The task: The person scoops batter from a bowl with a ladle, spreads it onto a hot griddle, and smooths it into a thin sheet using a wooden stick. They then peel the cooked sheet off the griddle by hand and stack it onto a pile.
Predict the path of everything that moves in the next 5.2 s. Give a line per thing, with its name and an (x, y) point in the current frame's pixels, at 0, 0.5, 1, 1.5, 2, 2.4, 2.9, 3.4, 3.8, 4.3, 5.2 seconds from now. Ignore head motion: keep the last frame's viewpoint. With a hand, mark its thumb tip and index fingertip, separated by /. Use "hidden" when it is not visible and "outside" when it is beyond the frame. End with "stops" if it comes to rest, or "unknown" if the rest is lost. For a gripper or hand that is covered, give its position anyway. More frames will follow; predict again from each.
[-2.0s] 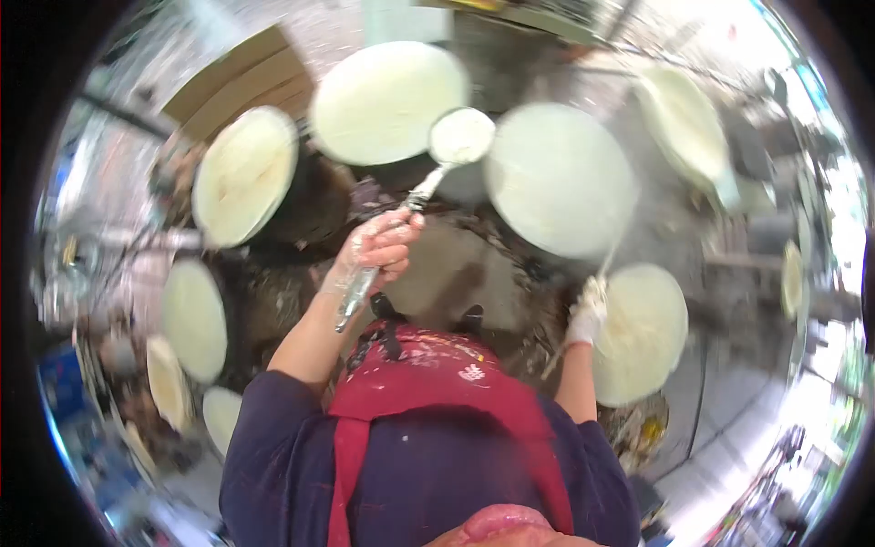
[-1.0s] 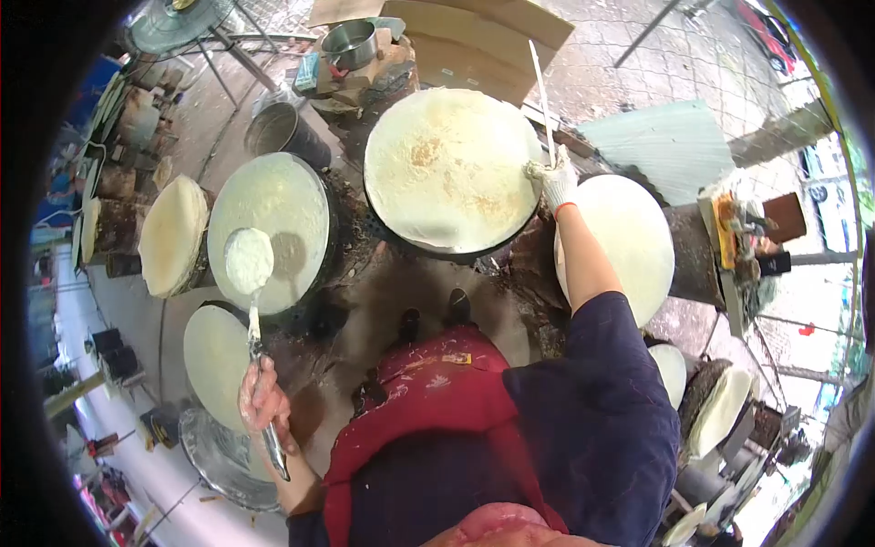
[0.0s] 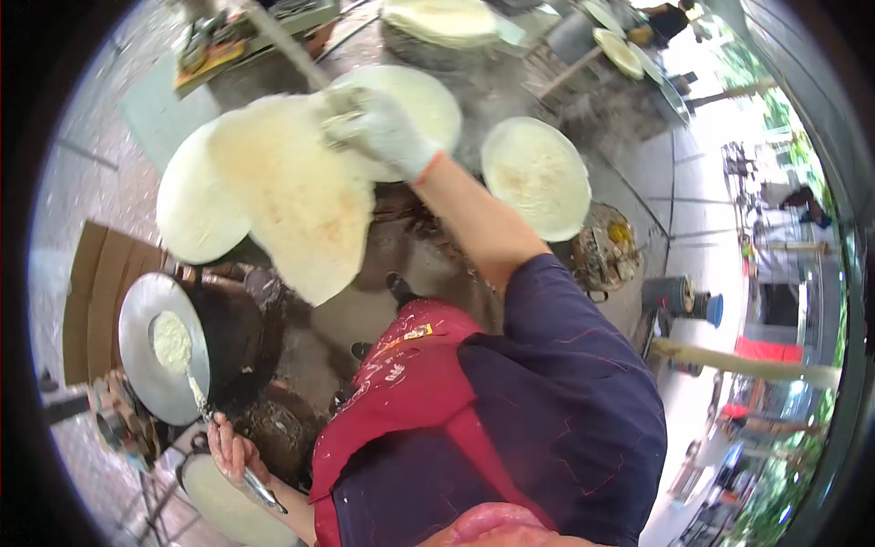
metal ladle: (197, 394) (418, 180) (487, 128) (454, 138) (378, 162) (292, 203) (271, 220) (275, 300) (391, 497) (497, 540) (531, 528)
long wooden stick: (301, 62) (596, 171) (580, 124) (540, 107) (555, 121) (562, 53) outside (432, 20) (359, 75) (468, 527) (534, 533)
thin round cooked sheet: (298, 191) (529, 180) (537, 175) (523, 184) (539, 174) (566, 138) outside (440, 6) (435, 15) stops
left hand: (207, 434)/(216, 415) (403, 221)/(434, 212) (483, 157)/(505, 154) (448, 170)/(474, 163) (360, 197)/(390, 187) (283, 241)/(305, 230) (277, 264)/(294, 239) (299, 348)/(302, 310) (430, 507)/(427, 494) (513, 531)/(514, 528) (534, 527)/(532, 527)
right hand: (329, 131)/(326, 111) (589, 195)/(589, 185) (591, 159)/(596, 148) (558, 140)/(558, 121) (585, 135)/(579, 128) (600, 77)/(600, 71) outside (460, 23)/(458, 21) (413, 109)/(405, 85) (478, 515)/(473, 510) (538, 530)/(535, 523)

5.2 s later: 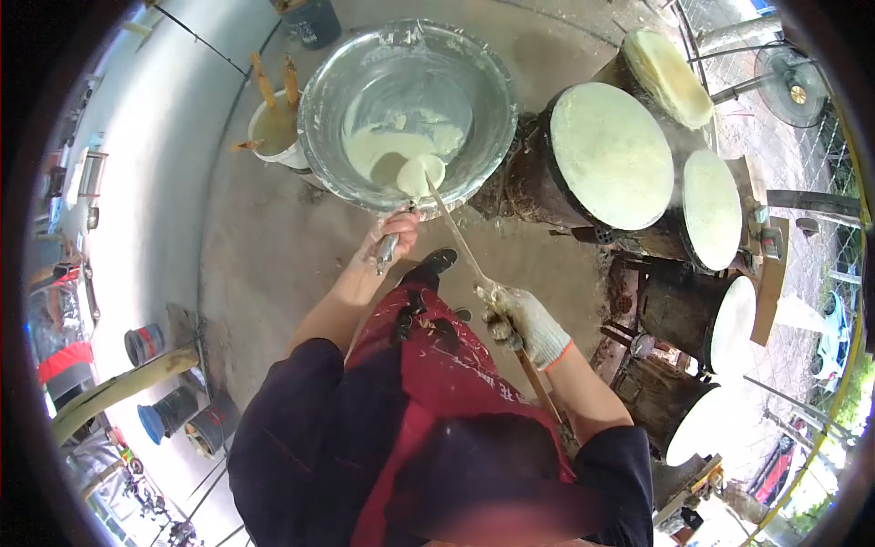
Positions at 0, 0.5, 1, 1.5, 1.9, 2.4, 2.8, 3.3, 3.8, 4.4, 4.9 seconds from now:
metal ladle: (409, 205) (329, 30) (648, 150) (759, 352) (764, 357) (783, 304) (785, 293) (778, 282) (768, 293) (763, 294) (749, 285)
long wooden stick: (472, 263) (637, 217) (691, 307) (707, 404) (742, 371) (745, 357) (746, 362) (743, 353) (747, 340) (753, 341) (746, 334)
left hand: (401, 206)/(410, 211) (308, 39)/(342, 48) (639, 168)/(628, 190) (757, 343)/(754, 357) (763, 360)/(757, 360) (772, 310)/(772, 306) (776, 303)/(772, 303) (770, 297)/(766, 299) (762, 307)/(758, 309) (757, 309)/(753, 311) (742, 299)/(739, 298)
right hand: (486, 291)/(477, 287) (598, 330)/(604, 291) (666, 346)/(670, 332) (691, 419)/(694, 415) (725, 384)/(725, 386) (735, 366)/(734, 363) (740, 361)/(738, 363) (738, 357)/(733, 356) (742, 356)/(737, 353) stops

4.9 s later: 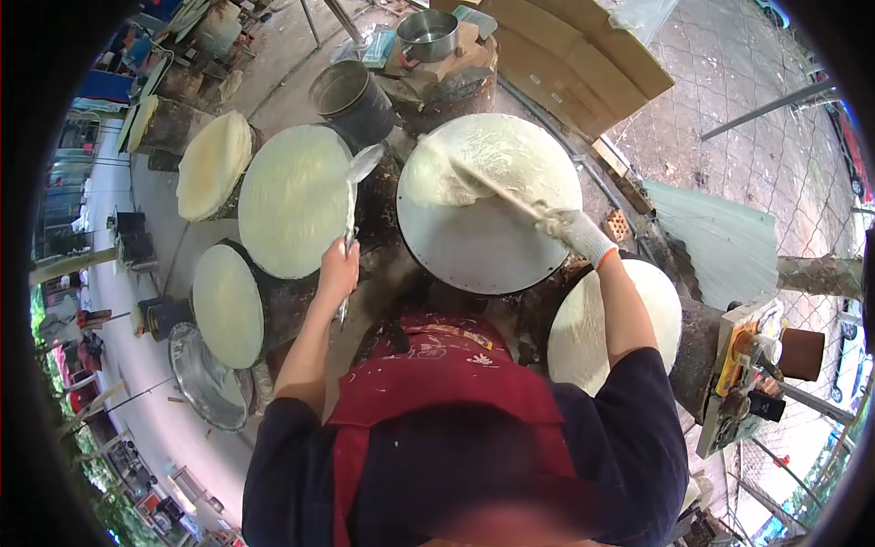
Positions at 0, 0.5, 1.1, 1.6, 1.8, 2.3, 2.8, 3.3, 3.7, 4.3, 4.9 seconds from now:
metal ladle: (351, 212) (381, 227) (306, 220) (277, 260) (290, 273) (329, 297) (336, 298) (375, 292) (426, 218) (428, 230) (421, 239)
long wooden stick: (503, 194) (488, 217) (390, 238) (407, 249) (496, 255) (525, 255) (564, 188) (535, 291) (548, 271) (492, 283) (448, 270)
left hand: (356, 245)/(353, 251) (372, 263)/(361, 264) (304, 268)/(307, 270) (281, 296)/(283, 301) (296, 310)/(301, 313) (334, 338)/(337, 341) (342, 337)/(342, 343) (376, 331)/(378, 335) (425, 251)/(417, 259) (429, 245)/(424, 252) (416, 237)/(417, 247)
right hand: (548, 228)/(545, 215) (538, 251)/(535, 243) (390, 270)/(394, 269) (420, 303)/(429, 309) (479, 309)/(485, 315) (517, 311)/(526, 310) (556, 229)/(573, 226) (526, 331)/(520, 328) (535, 324)/(534, 314) (476, 317)/(471, 317) (434, 313)/(432, 307)

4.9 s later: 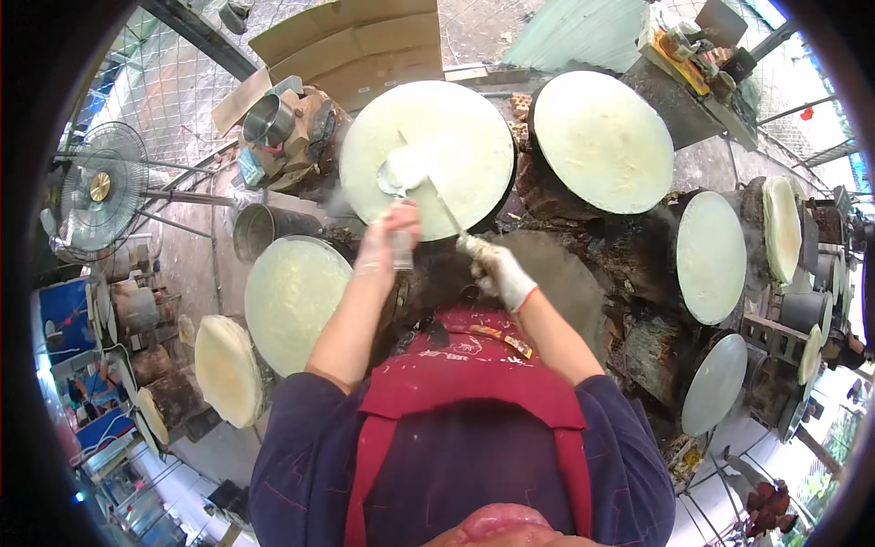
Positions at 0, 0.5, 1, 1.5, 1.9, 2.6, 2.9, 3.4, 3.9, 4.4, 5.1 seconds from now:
metal ladle: (401, 198) (594, 231) (757, 417) (757, 382) (753, 368) (735, 381) (729, 388) (712, 385) (722, 363) (691, 409) (690, 385)
long wooden stick: (446, 209) (588, 273) (719, 441) (723, 421) (727, 404) (731, 400) (738, 403) (728, 395) (722, 409) (709, 432) (692, 409)
left hand: (397, 202)/(404, 205) (554, 250)/(574, 272) (752, 419)/(746, 423) (741, 394)/(743, 387) (740, 378)/(738, 379) (721, 399)/(718, 403) (716, 407)/(713, 412) (700, 405)/(696, 408) (708, 383)/(705, 379) (676, 426)/(676, 423) (670, 409)/(667, 411)
right hand: (472, 246)/(467, 247) (600, 327)/(602, 310) (692, 458)/(695, 455) (706, 435)/(701, 431) (708, 423)/(708, 418) (715, 429)/(715, 424) (725, 428)/(725, 423) (721, 427)/(718, 421) (725, 430)/(723, 423) (711, 451)/(708, 442) (682, 411)/(675, 414)

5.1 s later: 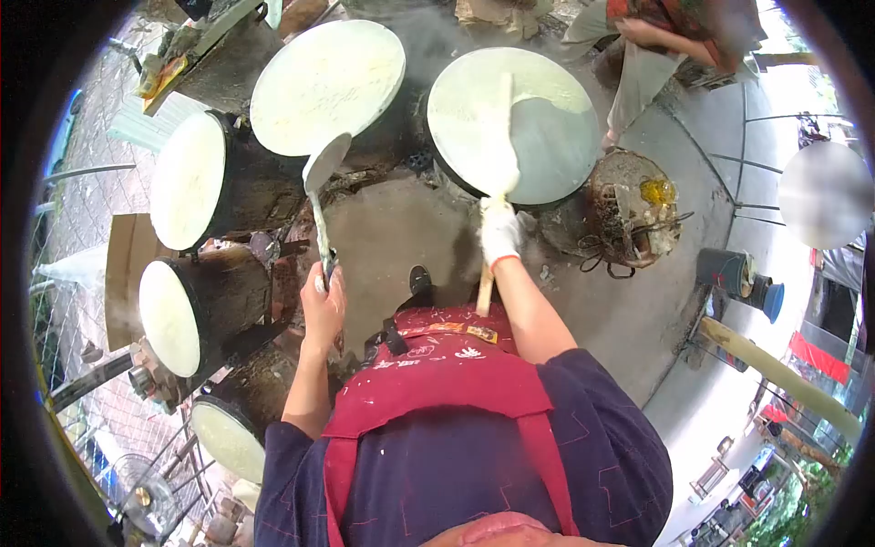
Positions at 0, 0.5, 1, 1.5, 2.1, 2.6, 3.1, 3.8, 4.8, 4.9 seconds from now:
metal ladle: (320, 226) (348, 244) (427, 247) (439, 230) (439, 226) (470, 210) (528, 106) (522, 157) (305, 380) (267, 423)
long wooden stick: (499, 178) (553, 170) (566, 194) (571, 178) (612, 151) (590, 166) (576, 170) (574, 186) (404, 260) (331, 255)
left hand: (337, 270)/(339, 274) (375, 278)/(377, 287) (453, 280)/(452, 290) (467, 266)/(466, 279) (467, 261)/(469, 270) (494, 244)/(494, 257) (530, 128)/(529, 133) (532, 171)/(529, 170) (317, 402)/(332, 397) (285, 439)/(296, 434)
right hand: (486, 197)/(487, 207) (544, 204)/(542, 215) (582, 214)/(582, 216) (596, 212)/(597, 202) (614, 185)/(610, 172) (608, 210)/(599, 201) (601, 223)/(596, 210) (591, 223)/(586, 211) (483, 278)/(468, 261) (402, 274)/(385, 254)

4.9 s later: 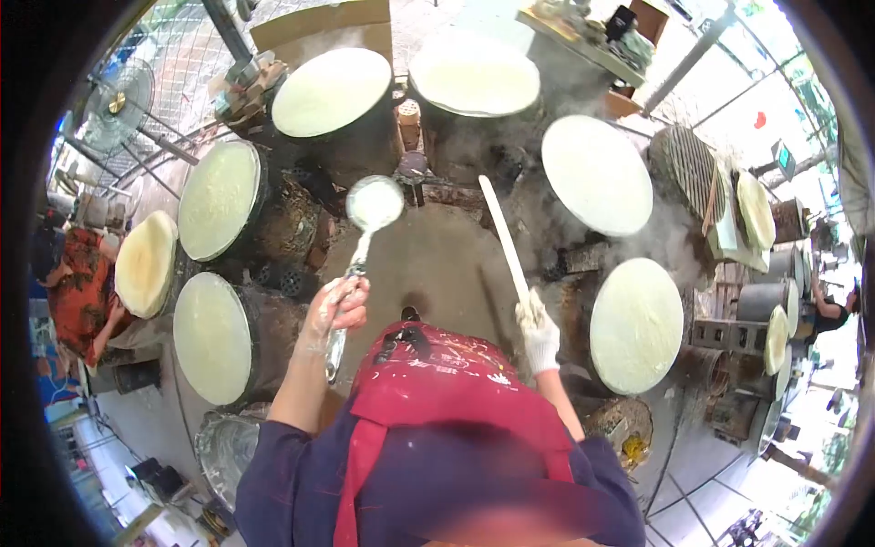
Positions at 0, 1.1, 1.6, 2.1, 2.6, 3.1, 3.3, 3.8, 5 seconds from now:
metal ladle: (361, 253) (269, 191) (220, 257) (193, 361) (172, 336) (157, 308) (159, 312) (161, 297) (424, 118)
long wooden stick: (509, 253) (384, 37) (302, 3) (149, 235) (138, 227) (178, 171) (166, 177) (152, 88) (676, 146)
thin round cooked sheet: (474, 75) (463, 82) (425, 25) (205, 182) (203, 194) (228, 205) (219, 202) (184, 153) (699, 181)
left hand: (351, 280)/(364, 292) (274, 216)/(287, 203) (228, 276)/(239, 269) (206, 378)/(213, 368) (178, 354)/(176, 341) (161, 320)/(162, 304) (163, 325)/(164, 312) (164, 320)/(167, 311) (403, 135)/(427, 130)
right hand: (524, 318)/(531, 297) (425, 52)/(424, 49) (341, 2)/(342, 0) (173, 216)/(173, 210) (163, 216)/(167, 207) (201, 158)/(201, 152) (193, 161)/(192, 158) (164, 115)/(170, 107) (688, 169)/(690, 162)

